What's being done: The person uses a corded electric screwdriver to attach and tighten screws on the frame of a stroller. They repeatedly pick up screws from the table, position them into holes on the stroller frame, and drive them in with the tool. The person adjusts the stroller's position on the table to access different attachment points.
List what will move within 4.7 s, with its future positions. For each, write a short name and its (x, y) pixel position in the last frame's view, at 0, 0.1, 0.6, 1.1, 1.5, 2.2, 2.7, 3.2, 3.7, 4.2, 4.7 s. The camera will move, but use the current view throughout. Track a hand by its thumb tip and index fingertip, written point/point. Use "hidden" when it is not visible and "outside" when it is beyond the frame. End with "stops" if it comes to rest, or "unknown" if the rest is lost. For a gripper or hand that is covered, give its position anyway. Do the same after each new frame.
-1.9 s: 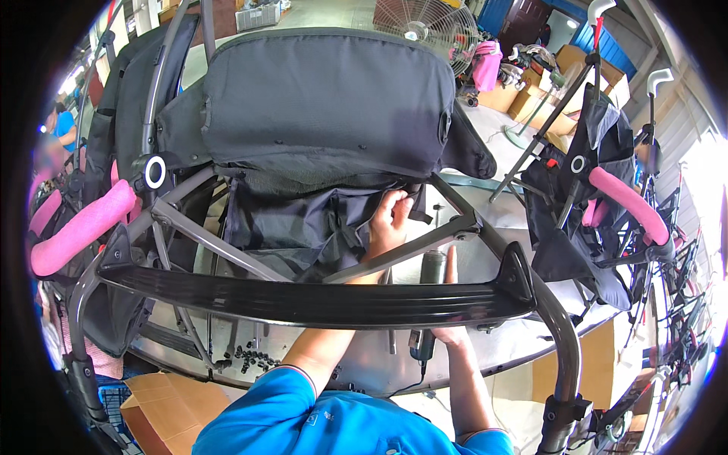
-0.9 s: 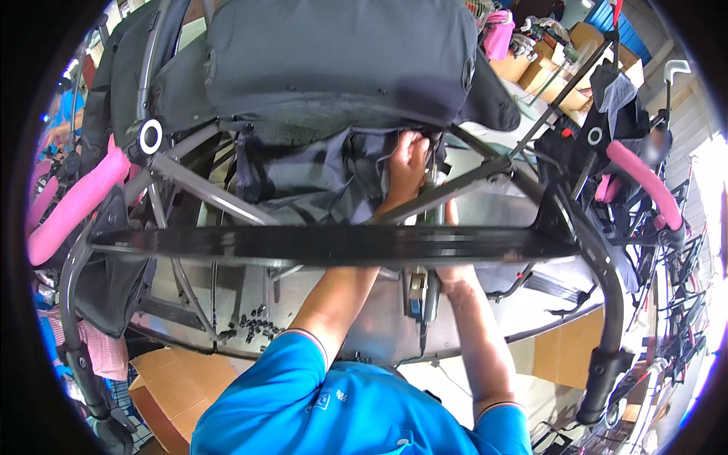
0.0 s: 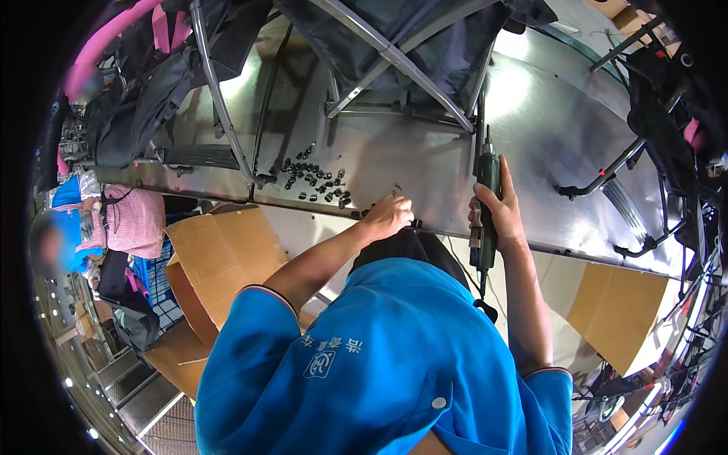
corded electric screwdriver: (486, 207) (489, 216) (490, 234) (506, 215) (528, 186) (532, 166) (530, 116) (518, 96) (516, 84) (519, 149) (499, 215)
small black screw: hidden (408, 211) (476, 144) (493, 127) (554, 91) (559, 86) hidden hidden hidden hidden hidden
left hand: (408, 219)/(406, 219) (409, 221)/(405, 220) (464, 130)/(470, 132) (495, 109)/(497, 114) (512, 9)/(523, 19) (490, 16)/(483, 11) (496, 18)/(493, 15) (493, 11)/(490, 9) (492, 10)/(489, 6) (478, 138)/(485, 126) (413, 224)/(411, 219)
right hand: (476, 186)/(500, 158) (482, 196)/(506, 166) (465, 248)/(503, 180) (482, 232)/(524, 161) (506, 183)/(557, 144) (516, 161)/(559, 133) (511, 114)/(550, 72) (497, 94)/(531, 53) (492, 75)/(528, 40) (495, 136)/(531, 100) (479, 208)/(514, 170)

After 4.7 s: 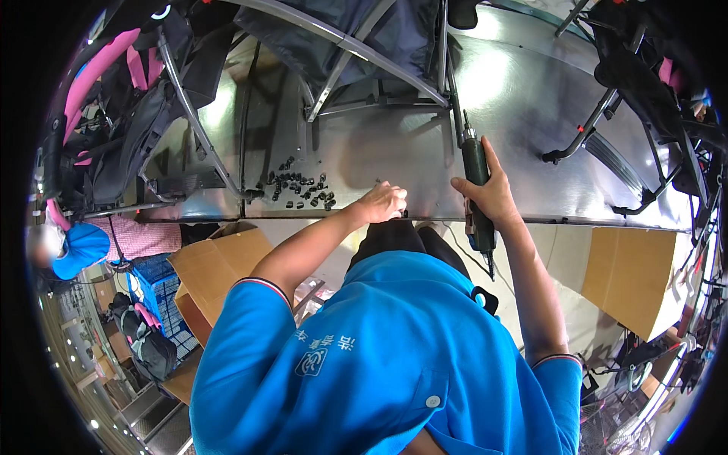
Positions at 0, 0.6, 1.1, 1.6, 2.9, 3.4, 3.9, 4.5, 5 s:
corded electric screwdriver: (478, 188) (442, 220) (369, 206) (323, 194) (305, 146) (324, 149) (303, 150) (292, 147) (237, 78)
small black screw: (402, 205) (399, 145) (340, 120) hidden hidden hidden hidden hidden hidden
left hand: (400, 215)/(397, 211) (390, 137)/(392, 139) (332, 111)/(335, 113) (298, 91)/(304, 94) outside outside outside outside outside
right hand: (455, 183)/(486, 140) (426, 239)/(442, 168) (346, 227)/(366, 147) (307, 205)/(326, 128) (276, 155)/(342, 84) (299, 161)/(361, 98) (277, 158)/(338, 86) (264, 160)/(326, 87) (214, 82)/(258, 23)

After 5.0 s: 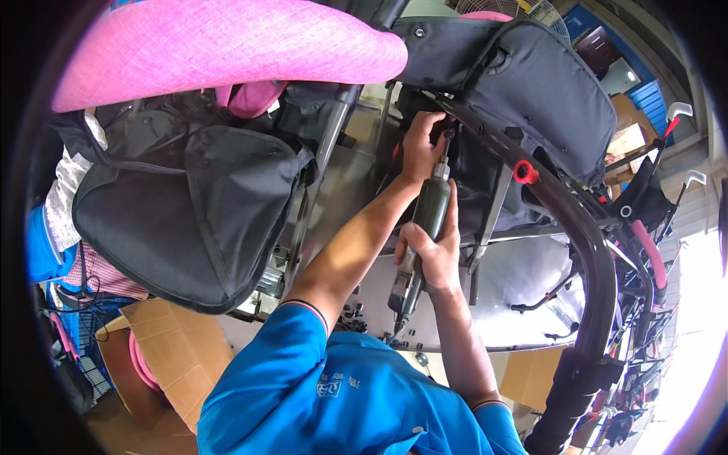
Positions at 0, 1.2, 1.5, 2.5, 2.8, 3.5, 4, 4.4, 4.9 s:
corded electric screwdriver: (423, 237) (435, 224) (442, 243) (415, 359) (420, 365) (436, 352) (437, 342) (450, 333) (454, 330)
small black screw: hidden hidden hidden (378, 285) (385, 288) (424, 269) (427, 261) (440, 257) (456, 252)
left hand: (447, 132)/(441, 116) (424, 179)/(423, 162) (365, 292)/(366, 286) (371, 283)/(374, 281) (379, 288)/(382, 284) (417, 262)/(422, 264) (429, 254)/(429, 258) (444, 212)/(442, 206) (407, 147)/(416, 148)
right hand: (409, 230)/(451, 185) (422, 193)/(443, 167) (414, 236)/(454, 181) (397, 373)/(413, 321) (409, 381)/(410, 324) (417, 364)/(445, 309) (415, 353)/(447, 298) (426, 338)/(478, 294) (431, 338)/(481, 295)

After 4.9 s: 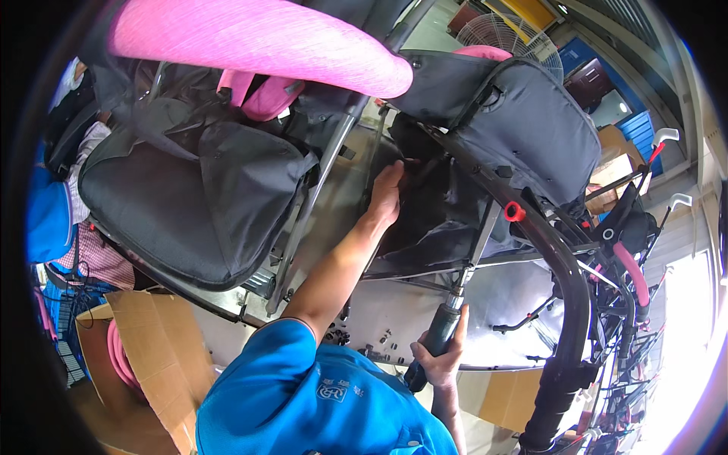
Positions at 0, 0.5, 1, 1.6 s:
corded electric screwdriver: (438, 338) (430, 335) (429, 341) (417, 338)
small black screw: (442, 262) (459, 257) (454, 266) (432, 265)
left hand: (400, 163)/(408, 164) (391, 160)/(405, 170) (420, 191)/(417, 180) (405, 176)/(406, 168)
right hand: (415, 346)/(465, 305) (409, 341)/(459, 298) (409, 349)/(456, 305) (399, 348)/(438, 303)

